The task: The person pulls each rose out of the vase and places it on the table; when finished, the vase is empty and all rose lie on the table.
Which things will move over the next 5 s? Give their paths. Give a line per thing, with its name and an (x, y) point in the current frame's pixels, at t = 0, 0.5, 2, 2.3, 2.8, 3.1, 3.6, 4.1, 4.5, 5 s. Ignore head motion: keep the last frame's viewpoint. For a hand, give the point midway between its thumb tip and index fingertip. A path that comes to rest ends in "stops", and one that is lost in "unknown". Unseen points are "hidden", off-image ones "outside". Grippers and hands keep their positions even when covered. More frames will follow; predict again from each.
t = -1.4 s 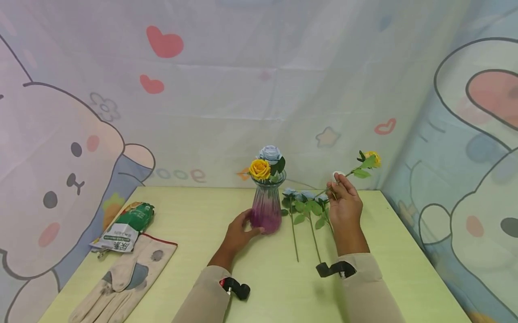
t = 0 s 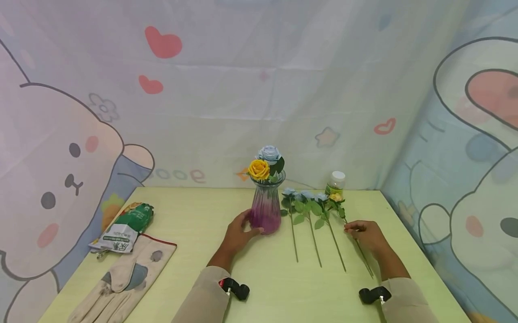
light blue rose: (270, 153) (270, 153) (270, 153) (270, 153) (270, 153) (270, 153) (269, 152) (303, 138) (315, 137) (327, 139)
right hand: (339, 226) (339, 225) (334, 203) (323, 193) (294, 181) (283, 174) (277, 173) (291, 160) (288, 168) (285, 167)

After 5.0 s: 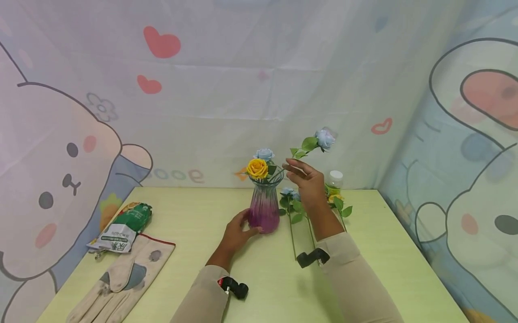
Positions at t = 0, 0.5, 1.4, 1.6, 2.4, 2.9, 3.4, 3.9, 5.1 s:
light blue rose: (325, 138) (342, 146) (379, 164) (379, 164) (378, 173) (370, 178) (363, 189) (357, 196) (350, 201)
right hand: (284, 166) (295, 163) (330, 167) (332, 172) (346, 195) (354, 206) (355, 216) (354, 221) (352, 226)

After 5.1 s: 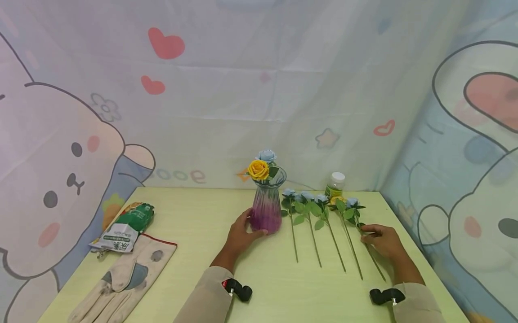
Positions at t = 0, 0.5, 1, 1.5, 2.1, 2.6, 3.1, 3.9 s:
yellow rose: (258, 170) (258, 170) (258, 170) (258, 170) (258, 170) (258, 170) (258, 170) (279, 162)
right hand: (354, 228) (353, 210) (334, 194) (303, 187) (282, 179) (267, 180) (260, 177) (271, 168)

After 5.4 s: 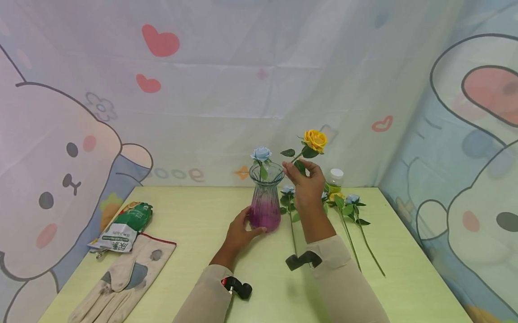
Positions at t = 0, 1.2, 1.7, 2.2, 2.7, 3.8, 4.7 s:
yellow rose: (315, 141) (317, 141) (325, 140) (344, 140) (359, 157) (372, 162) (367, 175)
right hand: (290, 163) (281, 169) (284, 166) (294, 160) (309, 163) (329, 171) (349, 200)

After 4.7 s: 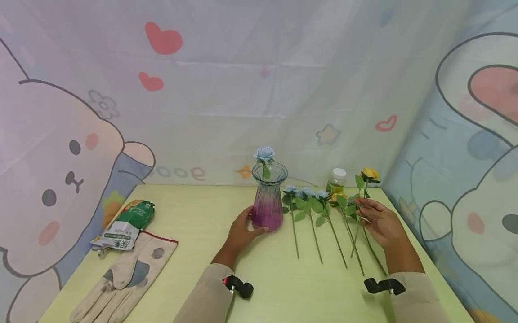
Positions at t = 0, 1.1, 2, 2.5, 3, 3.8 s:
yellow rose: (370, 175) (374, 194) (372, 201) stops
right hand: (352, 200) (375, 219) (375, 224) (375, 221) (359, 212) (326, 203)

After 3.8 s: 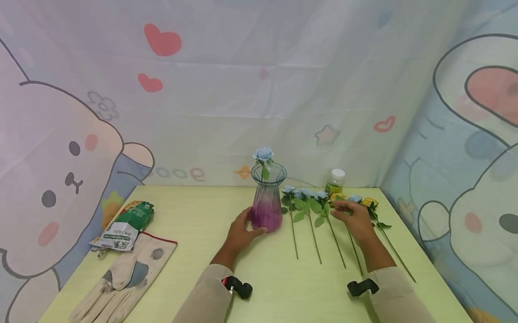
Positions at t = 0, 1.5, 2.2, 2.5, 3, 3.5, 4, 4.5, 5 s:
light blue rose: (263, 154) (263, 154) (263, 154) (262, 156) (255, 148) (245, 140) (240, 144) (231, 132) (230, 128)
left hand: (258, 214) (252, 175) (262, 164) (265, 166) (257, 162) (252, 150) (255, 160) (247, 149) (250, 158)
right hand: (325, 204) (273, 205) (273, 208) (274, 209) (273, 212) stops

